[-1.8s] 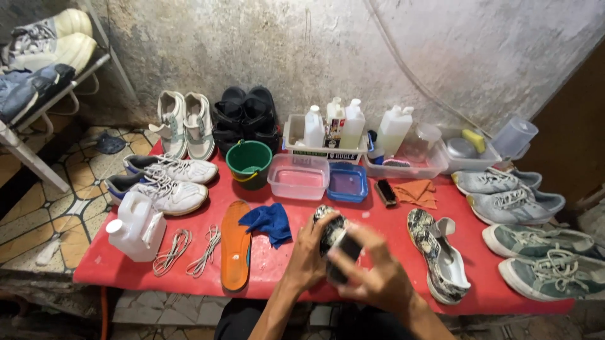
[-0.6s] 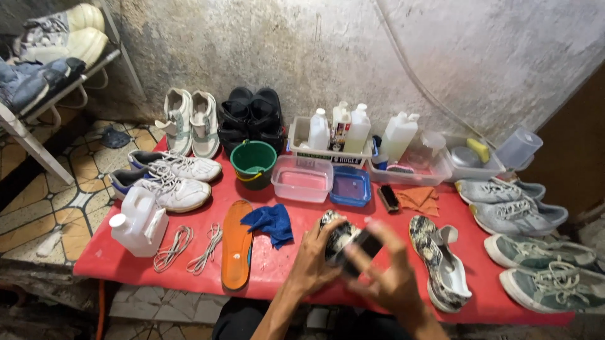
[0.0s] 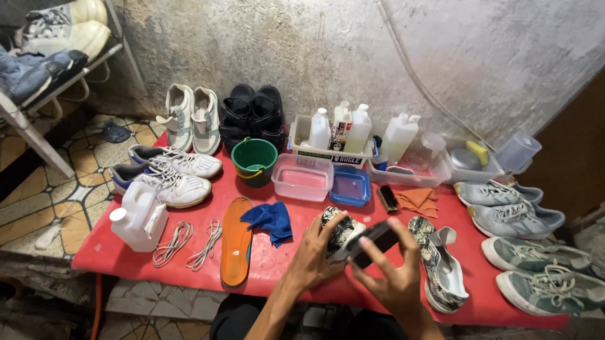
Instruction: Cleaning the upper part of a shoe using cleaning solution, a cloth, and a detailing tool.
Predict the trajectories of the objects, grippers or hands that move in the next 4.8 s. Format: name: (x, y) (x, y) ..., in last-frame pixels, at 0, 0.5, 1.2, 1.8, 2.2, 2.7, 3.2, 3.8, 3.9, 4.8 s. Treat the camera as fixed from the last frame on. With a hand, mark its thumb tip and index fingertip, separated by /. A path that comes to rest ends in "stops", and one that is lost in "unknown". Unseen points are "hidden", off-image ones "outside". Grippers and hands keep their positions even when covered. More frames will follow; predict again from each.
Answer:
black scrubbing brush: (373, 245) (360, 249) (367, 243) (365, 241) (358, 261) (359, 255) (368, 245) (366, 242) (349, 257) (362, 246)
left hand: (347, 263)/(345, 214) (336, 260)/(341, 211) (341, 264)/(336, 222) (343, 265)/(339, 227) (341, 266)/(344, 228) (340, 264)/(342, 227) (340, 259)/(338, 219) (336, 260)/(343, 221) stops
right hand: (348, 261)/(359, 245) (343, 267)/(350, 247) (343, 261)/(354, 235) (346, 255)/(357, 228) (343, 270)/(354, 247) (345, 260)/(354, 238) (347, 257)/(358, 234) (345, 252)/(356, 232) (335, 264)/(340, 249) (335, 260)/(344, 247)

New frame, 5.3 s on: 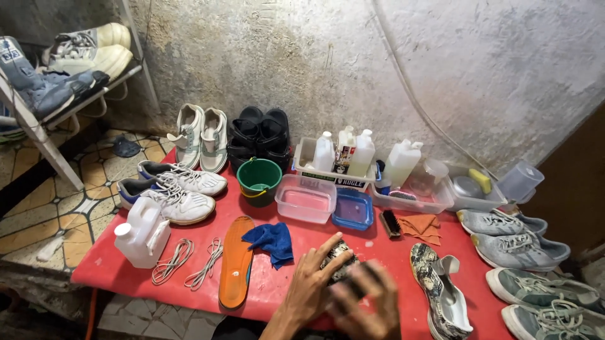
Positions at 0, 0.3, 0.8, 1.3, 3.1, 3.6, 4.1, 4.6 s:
black scrubbing brush: (358, 282) (372, 271) (366, 266) (362, 270) hidden hidden (362, 284) (372, 272)
left hand: (342, 280)/(351, 251) (346, 284)/(345, 247) (343, 284)/(339, 247) (338, 267)/(342, 249) unknown
right hand: (338, 297)/(338, 290) (360, 285)/(372, 266) (366, 273)/(370, 253) (366, 270)/(374, 252) unknown

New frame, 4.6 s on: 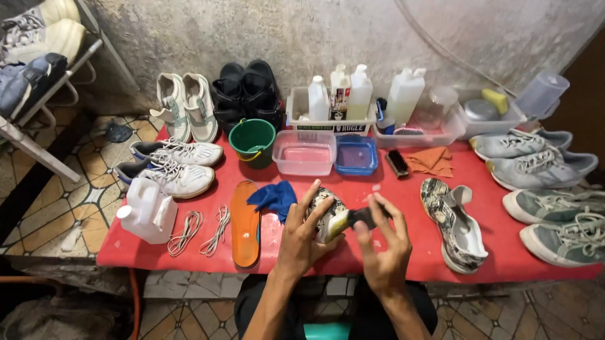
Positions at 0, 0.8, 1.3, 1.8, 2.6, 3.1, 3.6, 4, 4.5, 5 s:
black scrubbing brush: (368, 216) (365, 215) (360, 214) (363, 212) (357, 228) (356, 227) (366, 216) (367, 216) (366, 222) (357, 231)
left hand: (339, 234)/(332, 198) (339, 236)/(334, 202) (338, 236)/(332, 203) (343, 235)/(339, 203) (347, 238)/(338, 200) (343, 235)/(338, 198) (345, 233)/(336, 199) (345, 234)/(336, 199) (344, 234)/(335, 201) (349, 242)/(340, 202)
right hand: (361, 225)/(371, 197) (358, 217)/(366, 198) (366, 211)/(364, 198) (367, 214)/(367, 191) (343, 243)/(347, 221) (340, 247)/(344, 229) (364, 225)/(374, 202) (369, 221)/(377, 200) (367, 230)/(375, 204) (338, 243)/(350, 220)

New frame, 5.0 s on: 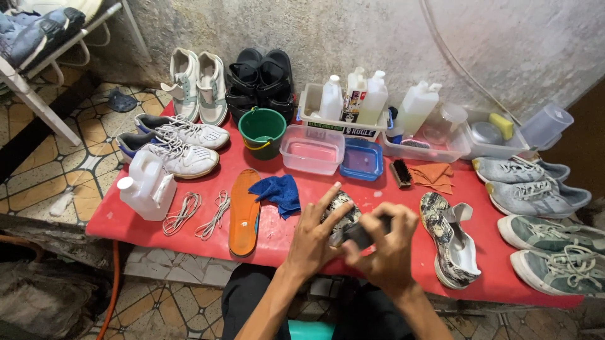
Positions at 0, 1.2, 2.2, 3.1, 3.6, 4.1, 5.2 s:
black scrubbing brush: (367, 232) (367, 233) (369, 222) (369, 236) (370, 225) (371, 219) (367, 240)
right hand: (346, 241)/(361, 220) (356, 228)/(365, 221) (350, 220)/(363, 212) (366, 229)/(365, 224) (370, 216)/(363, 220) (364, 214)/(364, 220) (357, 235)/(358, 232)

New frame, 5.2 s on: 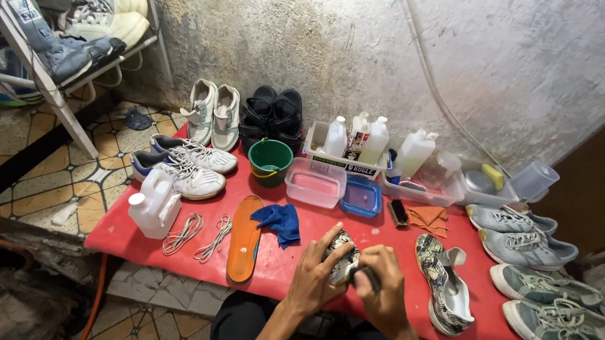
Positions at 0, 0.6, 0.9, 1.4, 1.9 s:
left hand: (345, 280)/(352, 244) (343, 285)/(355, 250) (345, 275)/(357, 248) (343, 281)/(358, 246) (343, 264)/(353, 237)
right hand: (358, 271)/(360, 269) (347, 277)/(356, 265) (351, 271)/(361, 263) (366, 261)/(374, 263) (340, 284)/(362, 284)

